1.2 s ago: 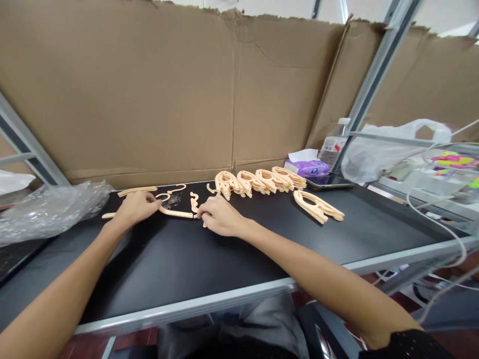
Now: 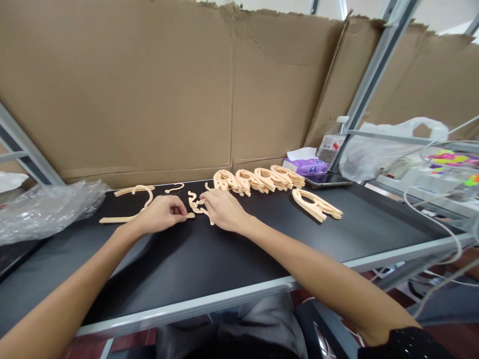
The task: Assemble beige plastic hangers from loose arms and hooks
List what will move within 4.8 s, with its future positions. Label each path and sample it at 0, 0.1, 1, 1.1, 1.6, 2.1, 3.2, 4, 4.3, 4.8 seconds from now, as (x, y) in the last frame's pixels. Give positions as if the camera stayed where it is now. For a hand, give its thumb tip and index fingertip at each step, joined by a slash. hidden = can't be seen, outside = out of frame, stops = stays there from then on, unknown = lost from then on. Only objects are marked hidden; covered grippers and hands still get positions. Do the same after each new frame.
beige plastic hanger arm: hidden hidden hidden hidden hidden (203, 198) hidden hidden (207, 208) (215, 209)
left hand: (186, 217)/(185, 218) (186, 217)/(185, 219) (191, 221)/(191, 223) stops
right hand: (206, 203)/(200, 200) (207, 202)/(200, 199) (208, 207)/(204, 211) (208, 208)/(204, 213) (204, 218)/(201, 212) (202, 204)/(208, 211) (198, 211)/(206, 219) (202, 207)/(207, 219) (199, 201)/(202, 214) (198, 200)/(204, 212)

